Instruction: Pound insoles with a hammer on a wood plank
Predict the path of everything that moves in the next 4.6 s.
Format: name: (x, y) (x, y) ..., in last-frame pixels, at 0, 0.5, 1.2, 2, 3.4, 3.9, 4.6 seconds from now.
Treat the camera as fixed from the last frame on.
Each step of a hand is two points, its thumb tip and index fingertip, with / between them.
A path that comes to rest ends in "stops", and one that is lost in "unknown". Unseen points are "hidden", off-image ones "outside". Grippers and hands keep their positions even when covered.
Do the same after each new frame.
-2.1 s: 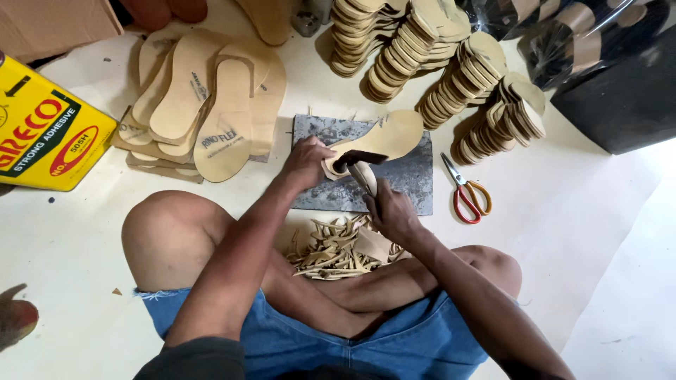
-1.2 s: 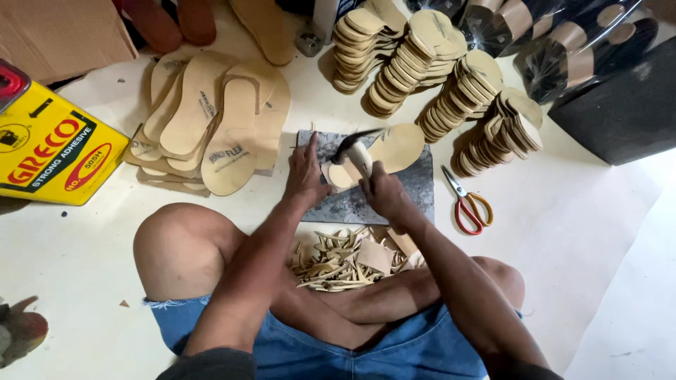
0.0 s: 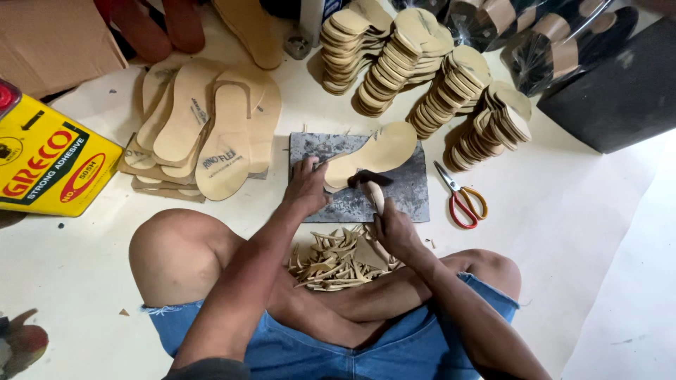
hammer with wooden handle: (374, 195) (361, 192) (403, 205) (404, 202) (379, 151) (376, 179) (381, 190)
tan insole: (372, 155) (374, 152) (301, 79) (168, 96) stops
tan insole: (226, 141) (226, 141) (241, 144) (257, 148) (372, 163) stops
left hand: (332, 201)/(326, 165) (339, 199)/(325, 145) (240, 104)/(239, 84) (260, 123)/(241, 119) (342, 187)/(338, 168) (342, 186)/(336, 168) (327, 189)/(338, 172)
right hand: (368, 220)/(378, 212) (357, 213)/(369, 208) (388, 209)/(389, 217) (387, 205)/(385, 217) (364, 170)/(377, 171) (365, 201)/(378, 197) (379, 212)/(389, 205)

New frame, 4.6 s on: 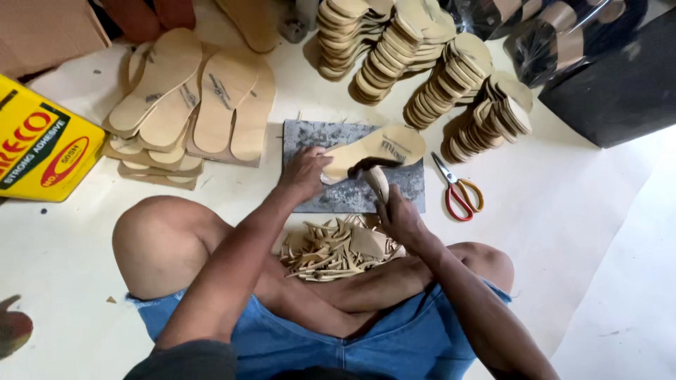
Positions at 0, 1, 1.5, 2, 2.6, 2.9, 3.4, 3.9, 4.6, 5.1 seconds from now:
hammer with wooden handle: (377, 183) (348, 160) (366, 162) (388, 155) (362, 167) (370, 160) (394, 195) (392, 196) (392, 193) (433, 190)
tan insole: (372, 153) (372, 153) (375, 154) (371, 155) (374, 150) (377, 152) (308, 99) (167, 68) stops
pair of tan insoles on a backing sheet: (233, 103) (233, 103) (233, 103) (233, 103) (233, 103) (233, 103) (233, 103) (237, 102) (271, 117) (361, 143)
left hand: (322, 181)/(333, 163) (324, 180)/(317, 130) (336, 183)/(321, 135) (333, 186)/(328, 159) (334, 178)/(320, 133) (333, 182)/(329, 141) (267, 109)/(265, 88) (237, 154)/(221, 119) (247, 100)/(234, 94) (328, 176)/(312, 149)
right hand: (375, 205)/(385, 198) (349, 187)/(359, 178) (359, 183)/(371, 181) (375, 182)/(388, 182) (360, 195)/(370, 187) (368, 182)/(374, 177) (382, 202)/(374, 215) (380, 203)/(372, 223) (378, 200)/(376, 207) (408, 200)/(424, 200)

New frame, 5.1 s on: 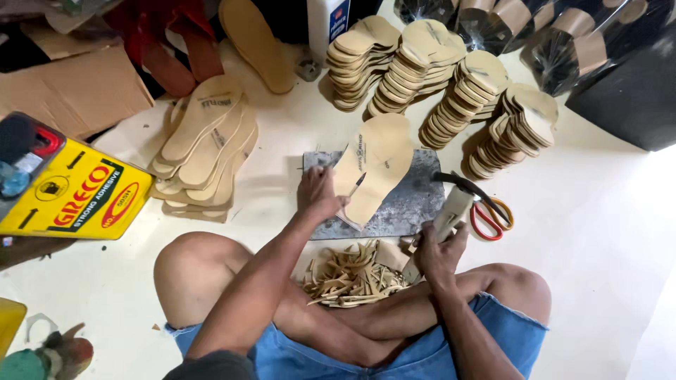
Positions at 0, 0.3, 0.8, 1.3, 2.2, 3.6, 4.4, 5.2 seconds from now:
hammer with wooden handle: (454, 208) (417, 180) (370, 165) (382, 195) (394, 185) (396, 232) (365, 206) (388, 170)
left hand: (348, 200)/(332, 176) (348, 205)/(333, 180) (348, 208)/(333, 185) (348, 207)/(334, 185) (334, 199)/(324, 174) (334, 196)/(326, 173) (319, 194)/(328, 189) (320, 188)/(327, 172)
right hand: (429, 220)/(446, 219) (399, 200)/(412, 190) (366, 191)/(377, 186) (377, 222)/(395, 199) (379, 205)/(392, 197) (387, 246)/(394, 235) (369, 229)/(376, 219) (382, 195)/(397, 194)

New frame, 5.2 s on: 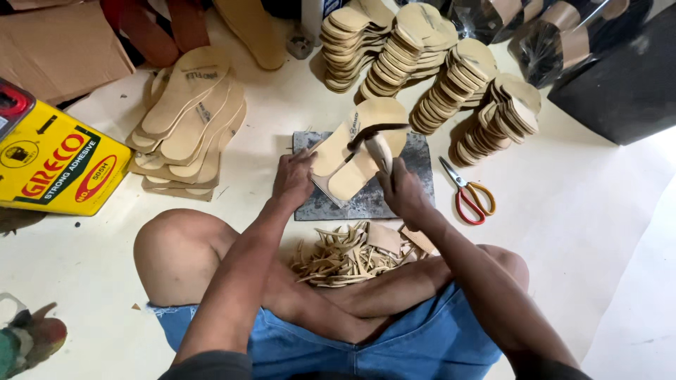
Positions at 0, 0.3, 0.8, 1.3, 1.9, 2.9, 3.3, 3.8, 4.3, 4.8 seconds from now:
hammer with wooden handle: (379, 153) (388, 169) (390, 203) (385, 211) (361, 201) (372, 169) (355, 188) (338, 175) (345, 143) (364, 161)
left hand: (308, 170)/(316, 154) (339, 191)/(315, 156) (339, 194)/(317, 157) (332, 187)/(319, 155) (317, 185)/(321, 163) (314, 177)/(319, 167) (314, 170)/(321, 165) (308, 178)/(293, 152) (314, 176)/(293, 155) (313, 172)/(293, 152)
right hand: (372, 177)/(386, 177) (384, 195)/(395, 192) (386, 222)/(395, 213) (375, 227)/(375, 215) (368, 220)/(375, 212) (363, 194)/(374, 189) (343, 211)/(357, 204) (341, 201)/(351, 193) (342, 168)/(355, 166) (357, 184)/(370, 183)

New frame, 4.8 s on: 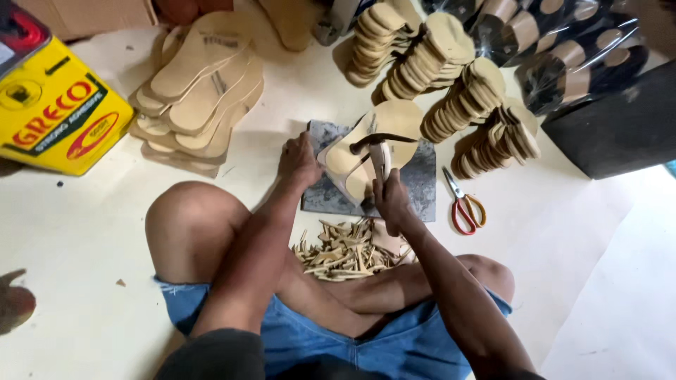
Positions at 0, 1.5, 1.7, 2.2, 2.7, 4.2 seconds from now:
hammer with wooden handle: (380, 160) (370, 172) (400, 222) (421, 255) (351, 222) hidden
left hand: (325, 164)/(307, 141) (305, 158)/(289, 134) (320, 159)/(312, 142) (424, 266)/(389, 251) (378, 209)/(373, 200) (375, 149)/(362, 115)
right hand: (371, 182)/(383, 183) (368, 191)/(372, 187) (391, 234)/(390, 238) (394, 266)/(407, 260) (372, 317)/(372, 290) (469, 208)/(475, 206)

